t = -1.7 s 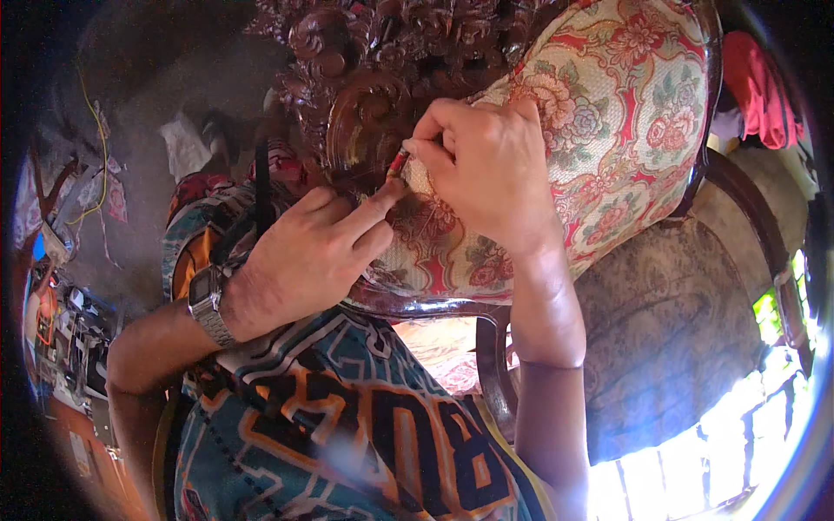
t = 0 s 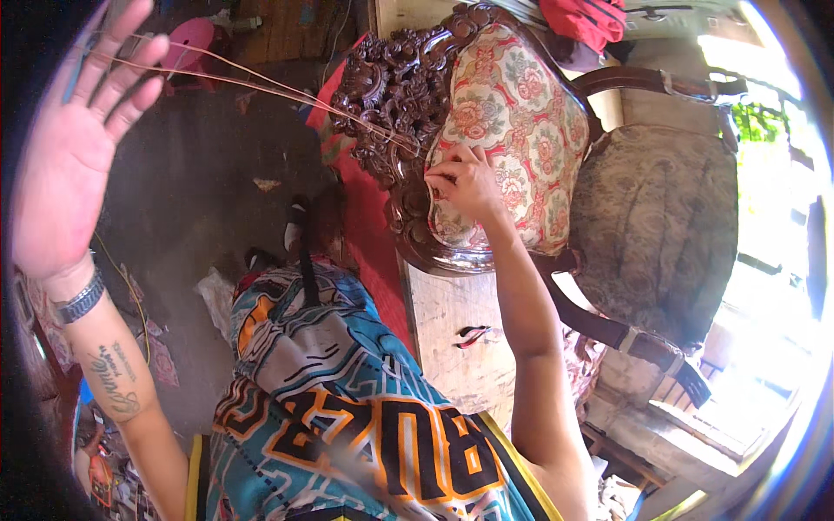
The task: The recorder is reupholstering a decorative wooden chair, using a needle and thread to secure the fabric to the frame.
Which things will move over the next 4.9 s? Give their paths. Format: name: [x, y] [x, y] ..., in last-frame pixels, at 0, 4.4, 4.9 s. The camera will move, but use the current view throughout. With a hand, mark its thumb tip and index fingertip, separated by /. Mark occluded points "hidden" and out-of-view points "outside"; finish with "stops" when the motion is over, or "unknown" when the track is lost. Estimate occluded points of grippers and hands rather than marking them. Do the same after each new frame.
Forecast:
right hand: [432, 183]/[433, 170] [438, 161]/[443, 154] [435, 162]/[442, 157]

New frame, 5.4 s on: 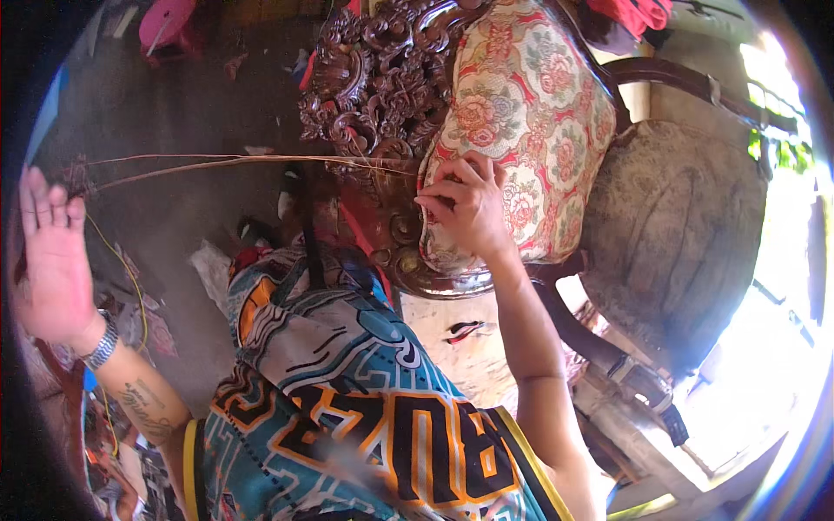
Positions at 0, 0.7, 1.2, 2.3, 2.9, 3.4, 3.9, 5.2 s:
curved needle: hidden hidden hidden [490, 205] [435, 160] [430, 158] stops
tan thread: [241, 159] hidden hidden [443, 278] [439, 253] [440, 257] [440, 260] [430, 238]
right hand: [427, 202]/[431, 192] [521, 428]/[506, 433] [466, 392]/[475, 387] [498, 214]/[486, 213] [439, 160]/[446, 160] [437, 160]/[440, 158] [442, 159]/[440, 155] [435, 157]/[439, 155]

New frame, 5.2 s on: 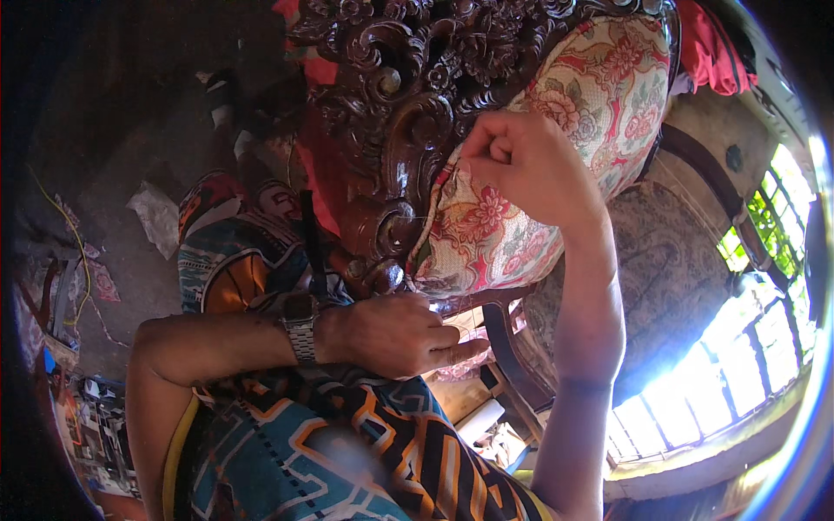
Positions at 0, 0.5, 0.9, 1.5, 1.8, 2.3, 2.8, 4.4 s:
tan thread: [437, 280] [437, 280] [436, 281] [435, 282] [435, 283] [435, 286] [468, 333] outside
left hand: [429, 362]/[486, 344] [434, 363]/[487, 343] [434, 362]/[485, 345] [432, 364]/[486, 345] [432, 365]/[487, 345] [435, 362]/[484, 342] [434, 382]/[495, 355] unknown
right hand: [472, 164]/[476, 161] [481, 165]/[487, 166] [481, 162]/[485, 159] [478, 164]/[483, 161] [477, 160]/[480, 156] [472, 161]/[474, 163] [466, 185]/[468, 164] [437, 182]/[443, 158]

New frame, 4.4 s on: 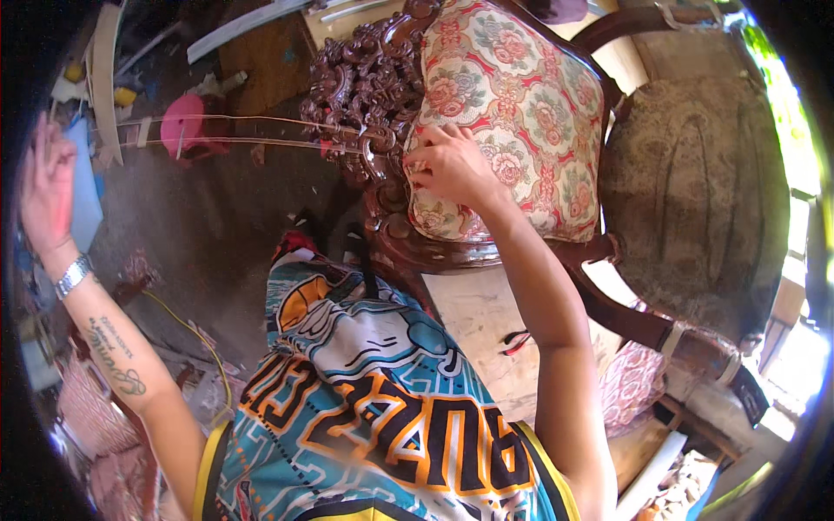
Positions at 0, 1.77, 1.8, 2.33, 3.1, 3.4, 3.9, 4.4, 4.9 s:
red-handled pliers: [515, 341] [524, 330] [520, 330] [510, 368] [362, 196] [364, 194] [368, 184] [371, 184] [375, 179]
right hand: [416, 176]/[411, 162] [510, 315]/[521, 332] [503, 318]/[514, 334] [503, 384]/[510, 372] [390, 202]/[366, 191] [393, 209]/[371, 193] [392, 207]/[378, 186] [395, 206]/[382, 186] [404, 195]/[379, 185]

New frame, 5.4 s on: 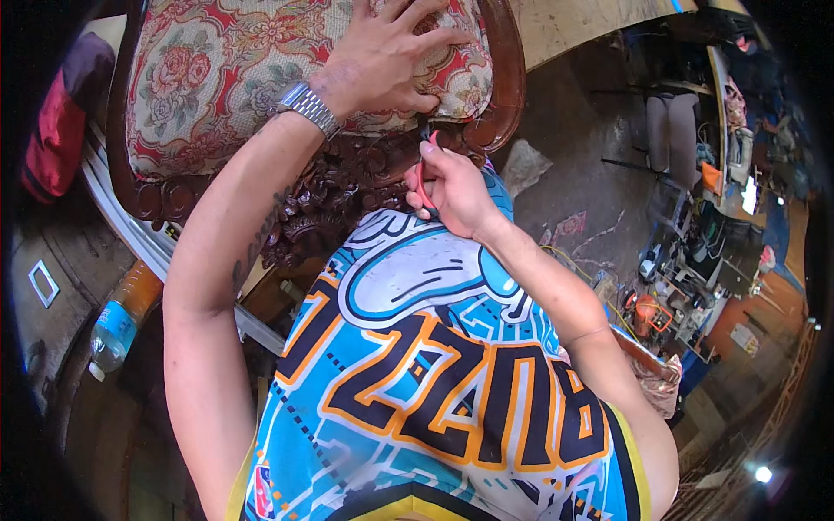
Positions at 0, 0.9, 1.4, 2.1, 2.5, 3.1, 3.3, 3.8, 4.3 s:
red-handled pliers: [425, 167] [426, 172] [417, 164] [485, 213] [588, 150] [560, 6] stops
left hand: [427, 98]/[464, 33] [420, 101]/[464, 30] [420, 100]/[461, 30] [414, 105]/[452, 35] [344, 62]/[336, 34] [323, 216]/[312, 214] [434, 189]/[417, 192] [503, 272]/[486, 283] [754, 145]/[707, 24]
right hand: [428, 140]/[435, 177] [440, 134]/[425, 174] [418, 137]/[423, 172] [496, 191]/[489, 227] [583, 139]/[577, 153] outside [282, 4]/[310, 3] [188, 56]/[207, 60] unknown

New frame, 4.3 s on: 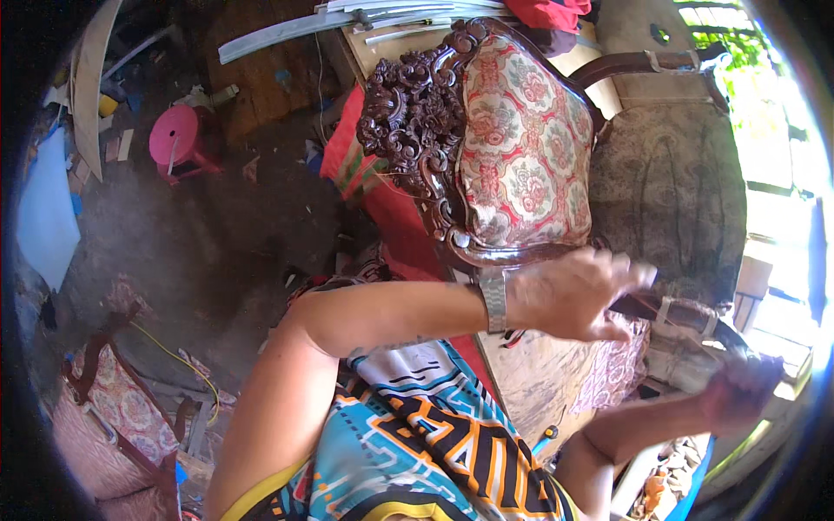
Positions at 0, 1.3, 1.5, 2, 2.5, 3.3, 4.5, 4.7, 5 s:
curved needle: hidden [573, 122] [563, 124] hidden hidden [523, 139] [474, 211] [481, 197] [493, 175]
tan thread: [424, 189] [543, 137] [532, 140] [594, 195] [632, 236] [449, 211] [469, 207] [469, 199] [489, 196]
left hand: [623, 350]/[638, 278] [525, 152]/[523, 142] [516, 157]/[511, 154] [564, 233]/[562, 177] [418, 168]/[414, 166] [448, 339]/[459, 310] [460, 210]/[455, 210] [469, 189]/[466, 203] [489, 223]/[481, 221]
right hand: [773, 378]/[767, 388] [578, 126]/[571, 143] [566, 126]/[563, 141] [659, 172]/[659, 172] [709, 241]/[704, 241] [531, 144]/[522, 146] [484, 212]/[478, 203] [484, 218]/[483, 206] [491, 190]/[491, 185]

